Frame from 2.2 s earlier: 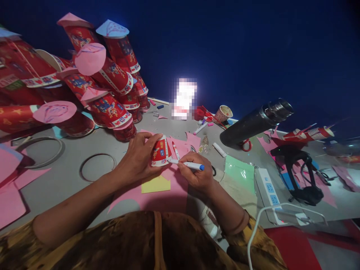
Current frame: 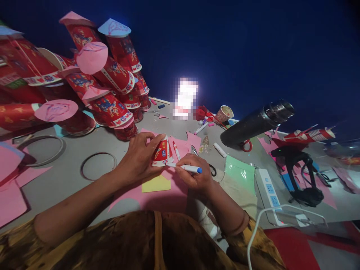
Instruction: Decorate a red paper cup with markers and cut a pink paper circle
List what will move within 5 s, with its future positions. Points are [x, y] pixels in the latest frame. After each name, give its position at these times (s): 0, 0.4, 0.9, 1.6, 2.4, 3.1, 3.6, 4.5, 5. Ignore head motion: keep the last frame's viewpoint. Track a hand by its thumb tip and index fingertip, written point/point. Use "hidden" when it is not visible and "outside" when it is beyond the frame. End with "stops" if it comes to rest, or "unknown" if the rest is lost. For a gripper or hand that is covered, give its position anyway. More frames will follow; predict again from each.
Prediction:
red printed paper cup: [161, 151] [161, 151] [161, 150] [165, 151] [157, 145] [157, 150] stops
white marker with blue end: [186, 167] [185, 170] [195, 161] [187, 162] [199, 163] [188, 168] stops
left hand: [164, 162]/[165, 136] [164, 162]/[165, 136] [167, 160]/[163, 135] [166, 165]/[161, 132] [154, 158]/[151, 129] [152, 161]/[157, 135] [153, 162]/[158, 136] stops
right hand: [173, 167]/[173, 169] [175, 168]/[174, 170] [186, 159]/[180, 155] [181, 161]/[178, 158] [188, 161]/[182, 158] [179, 165]/[176, 168] stops

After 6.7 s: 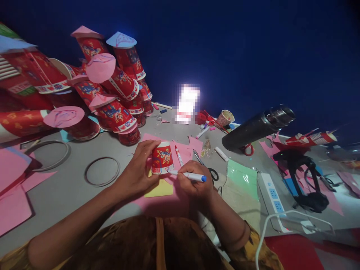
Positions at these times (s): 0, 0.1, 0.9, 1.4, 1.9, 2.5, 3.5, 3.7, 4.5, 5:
white marker with blue end: [188, 175] [189, 175] [188, 177] [187, 176] [188, 176] [192, 175] [192, 174] [194, 175] stops

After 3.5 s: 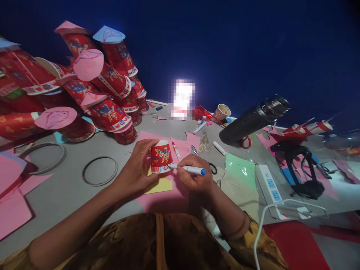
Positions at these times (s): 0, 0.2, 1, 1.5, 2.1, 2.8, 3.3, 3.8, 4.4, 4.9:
red printed paper cup: [161, 157] [161, 157] [162, 157] [162, 157] [161, 157] [162, 157] [161, 155] [157, 147] [151, 148] [146, 149]
white marker with blue end: [189, 169] [191, 169] [193, 169] [193, 170] [189, 171] [189, 170] [202, 164] [206, 156] [191, 161] [187, 162]
left hand: [159, 168]/[161, 143] [158, 168]/[160, 143] [162, 168]/[161, 142] [157, 169]/[160, 143] [161, 168]/[161, 144] [162, 169]/[161, 144] [160, 168]/[158, 141] [159, 164]/[148, 136] [146, 156]/[153, 143] [145, 151]/[162, 152]
right hand: [180, 166]/[178, 171] [181, 165]/[180, 169] [183, 166]/[182, 171] [182, 167]/[181, 171] [179, 168]/[177, 173] [178, 168]/[176, 173] [191, 161]/[190, 164] [198, 153]/[196, 151] [182, 155]/[177, 149] [180, 158]/[175, 155]

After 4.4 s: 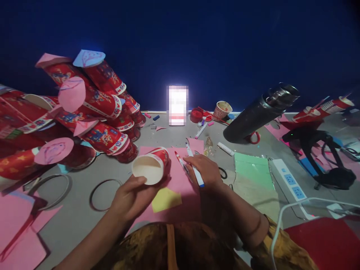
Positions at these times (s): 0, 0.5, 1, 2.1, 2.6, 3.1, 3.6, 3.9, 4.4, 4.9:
red printed paper cup: [153, 165] [149, 165] [149, 160] [163, 165] [173, 163] [168, 167] [162, 168] [164, 169] [182, 179] [189, 184]
white marker with blue end: [196, 172] [193, 172] [192, 172] [195, 165] [202, 163] [197, 168] [194, 171] [194, 172] [204, 158] [206, 161]
left hand: [148, 176]/[154, 157] [148, 168]/[165, 166] [143, 165]/[165, 164] [167, 184]/[150, 154] [171, 190]/[151, 150] [177, 187]/[154, 153] [163, 179]/[152, 153] [169, 183]/[155, 154] [165, 184]/[166, 176] [170, 203]/[174, 173]
right hand: [186, 166]/[180, 161] [184, 169]/[179, 166] [185, 168]/[178, 166] [185, 168]/[184, 160] [191, 164]/[191, 159] [186, 170]/[187, 162] [184, 171]/[183, 166] [184, 170]/[182, 167] [194, 161]/[194, 157] [193, 168]/[194, 161]

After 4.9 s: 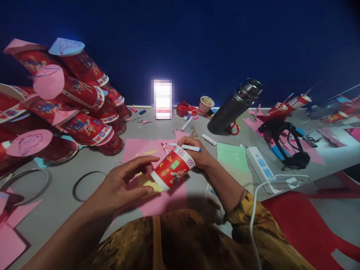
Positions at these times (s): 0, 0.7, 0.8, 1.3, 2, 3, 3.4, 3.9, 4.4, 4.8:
red printed paper cup: [173, 168] [155, 156] [149, 157] [149, 157] [154, 161] stops
white marker with blue end: [187, 147] [191, 141] [196, 142] [186, 159] [175, 170] [175, 172] stops
left hand: [154, 185]/[158, 158] [152, 171]/[150, 140] [150, 168]/[146, 139] [151, 168]/[148, 141] [153, 171]/[152, 144] [154, 173]/[154, 147] stops
right hand: [176, 153]/[178, 149] [179, 143]/[180, 140] [184, 141]/[184, 140] [173, 159]/[173, 158] [165, 169]/[163, 170] [163, 171]/[163, 173] [164, 170]/[163, 172] [163, 172]/[163, 175] stops

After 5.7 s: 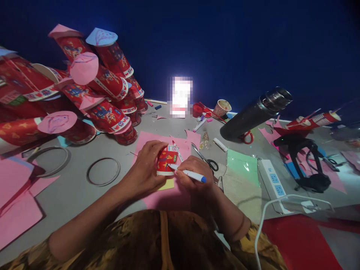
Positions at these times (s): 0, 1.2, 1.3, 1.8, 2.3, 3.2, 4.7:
white marker with blue end: [189, 173] [196, 171] [197, 171] [201, 170] [198, 171] [198, 172] [187, 183]
right hand: [179, 170]/[176, 173] [187, 167]/[185, 171] [187, 167]/[184, 171] [189, 166]/[187, 170] [188, 167]/[186, 173] [187, 168]/[186, 175] [171, 182]/[172, 186]

